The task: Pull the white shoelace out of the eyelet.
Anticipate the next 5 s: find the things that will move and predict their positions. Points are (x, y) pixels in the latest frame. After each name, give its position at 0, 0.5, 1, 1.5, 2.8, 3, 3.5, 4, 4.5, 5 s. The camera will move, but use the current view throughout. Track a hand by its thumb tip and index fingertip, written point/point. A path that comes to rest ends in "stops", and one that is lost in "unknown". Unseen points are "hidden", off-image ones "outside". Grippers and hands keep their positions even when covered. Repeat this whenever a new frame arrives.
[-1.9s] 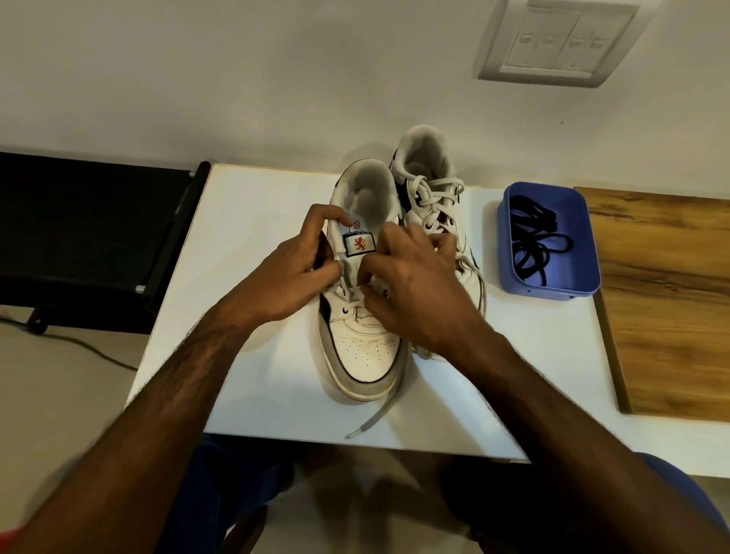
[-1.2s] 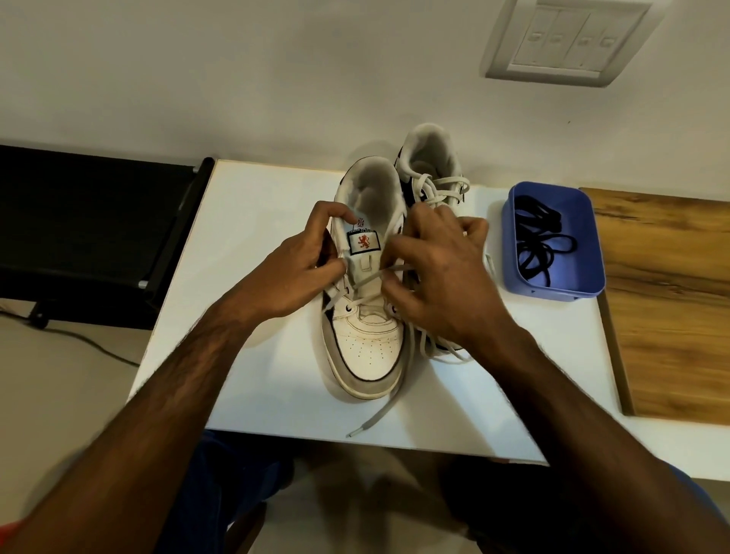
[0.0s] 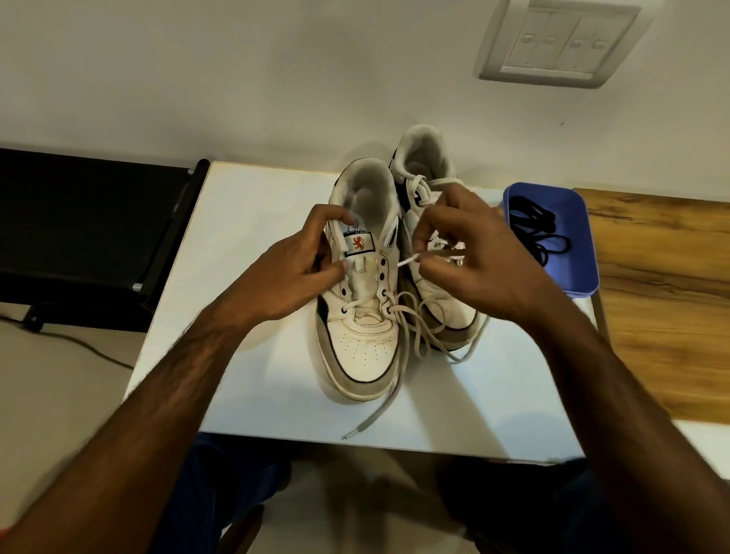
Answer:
white shoelace: (406, 306) (397, 310) (392, 304) (377, 296) (368, 278) (387, 299) (387, 300) (383, 297) (377, 288) (367, 280)
left hand: (350, 262)/(353, 222) (366, 307)/(360, 286) (358, 294)/(342, 284) (369, 290)/(358, 278) (349, 268)/(337, 253) (371, 292)/(364, 275) (369, 296)/(366, 277) (367, 288)/(361, 267) (363, 286)/(358, 269) (359, 282)/(357, 267)
right hand: (421, 261)/(419, 258) (404, 291)/(419, 318) (395, 259)/(406, 275) stops

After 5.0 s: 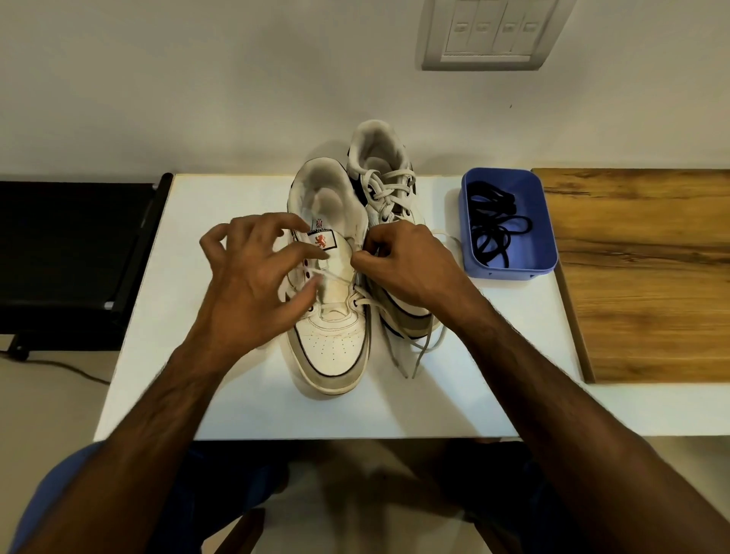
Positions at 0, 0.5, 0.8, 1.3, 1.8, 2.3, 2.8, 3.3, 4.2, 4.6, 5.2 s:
white shoelace: (328, 276) (337, 287) (323, 277) (312, 272) (291, 302) (338, 308) (350, 305) (342, 304) (312, 295) (333, 305) (318, 304)
left hand: (320, 280)/(317, 265) (327, 281)/(321, 263) (307, 271)/(298, 265) (302, 267)/(294, 262) (275, 259)/(267, 256) (324, 304)/(318, 287) (344, 309)/(339, 297) (333, 308)/(328, 291) (305, 288)/(296, 277) (324, 299)/(315, 288) (311, 286)/(302, 278)
right hand: (354, 252)/(369, 267) (354, 253)/(366, 266) (355, 252)/(368, 267) (355, 252)/(369, 267) (355, 252)/(367, 265) (350, 251)/(364, 263) (351, 276)/(355, 283) (349, 275)/(362, 284) stops

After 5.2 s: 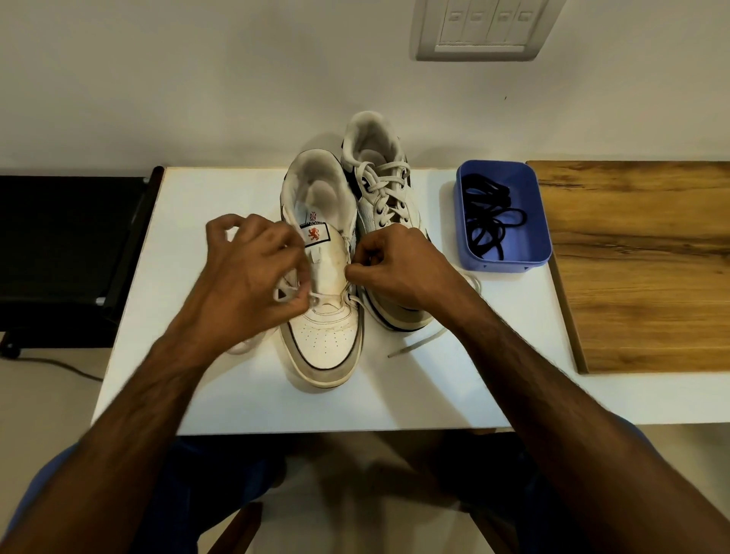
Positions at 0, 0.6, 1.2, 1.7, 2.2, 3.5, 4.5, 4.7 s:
white shoelace: (313, 297) (308, 291) (303, 286) (322, 300) (319, 296) (337, 298) (324, 295) (329, 297)
left hand: (305, 279)/(296, 272) (298, 282)/(287, 272) (290, 275)/(281, 267) (316, 290)/(309, 280) (306, 289)/(298, 281) (334, 299)/(327, 284) (324, 294)/(319, 279) (321, 290)/(316, 284)

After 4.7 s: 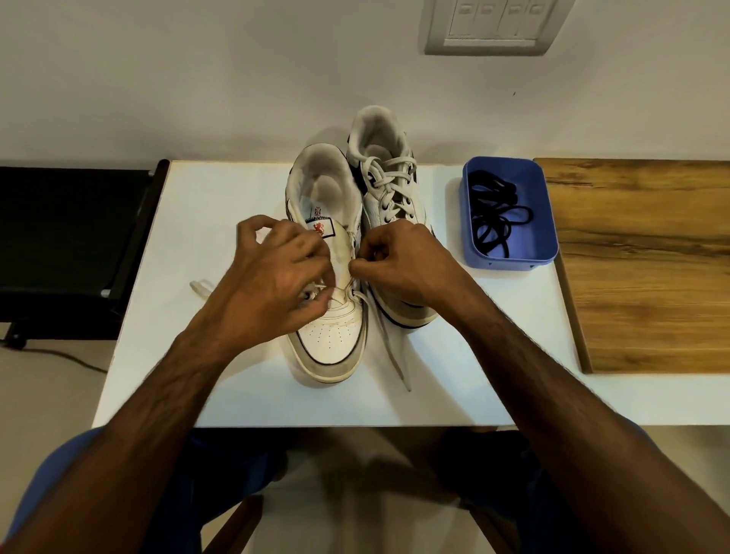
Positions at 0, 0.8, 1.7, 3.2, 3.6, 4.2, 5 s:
white shoelace: (333, 292) (323, 290) (283, 297) (300, 288) (281, 274) (342, 287) (291, 290)
left hand: (325, 286)/(320, 279) (327, 288)/(321, 273) (303, 277)/(296, 267) (249, 286)/(277, 279) (283, 256)/(294, 241) (317, 297)/(289, 299) (298, 291)/(284, 274)
right hand: (350, 263)/(363, 272) (348, 264)/(363, 272) (350, 265)/(364, 272) (380, 291)/(396, 297) (317, 312)/(315, 254) (369, 257)/(378, 268) (334, 293)/(327, 263)

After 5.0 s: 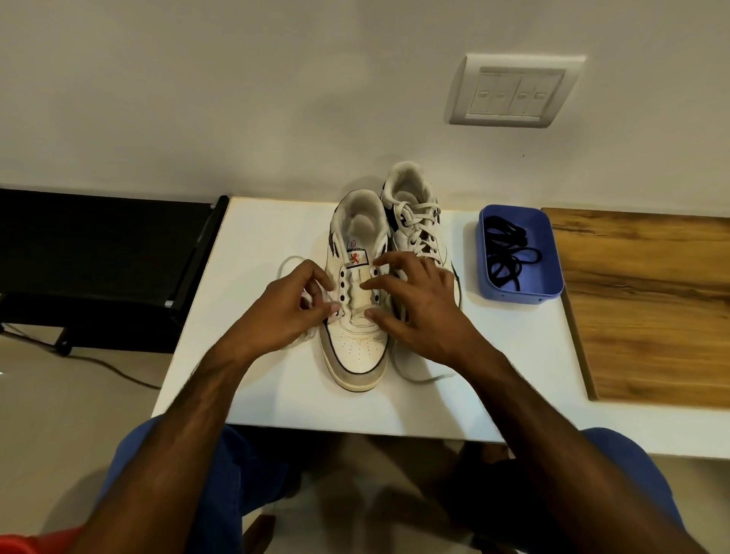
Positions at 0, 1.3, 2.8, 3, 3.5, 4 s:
white shoelace: (333, 306) (328, 310) (317, 295) (323, 298) (312, 300) (327, 309)
left hand: (339, 308)/(328, 293) (340, 300)/(322, 310) (317, 263)/(312, 282) (332, 279)/(322, 298) (318, 281)/(324, 290) (335, 316)/(326, 310)
right hand: (370, 310)/(365, 286) (379, 290)/(365, 287) stops

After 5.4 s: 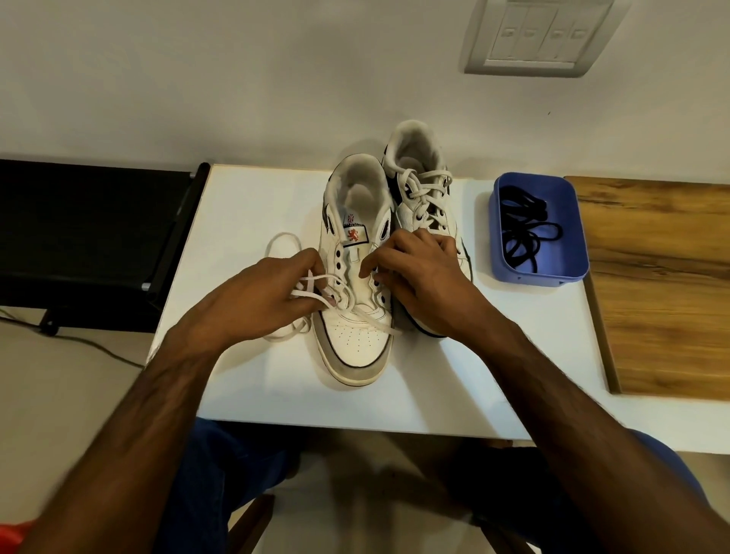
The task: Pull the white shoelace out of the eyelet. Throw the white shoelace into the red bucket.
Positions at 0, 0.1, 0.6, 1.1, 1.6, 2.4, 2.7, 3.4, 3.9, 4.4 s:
white shoelace: (314, 294) (316, 297) (319, 295) (304, 280) (284, 273) (289, 295) (304, 296) (123, 254) outside hidden
left hand: (326, 306)/(320, 288) (328, 306)/(323, 302) (341, 301)/(327, 297) (325, 287)/(317, 282) (293, 252)/(312, 266) (295, 335)/(273, 255) (311, 332)/(300, 301) (76, 245)/(81, 243) outside unknown
right hand: (381, 273)/(363, 270) (381, 272)/(363, 270) (380, 271)/(361, 269) (381, 272)/(363, 269) (381, 273)/(362, 269) (366, 288)/(348, 287) (341, 309)/(326, 307) (156, 310)/(165, 334) outside unknown

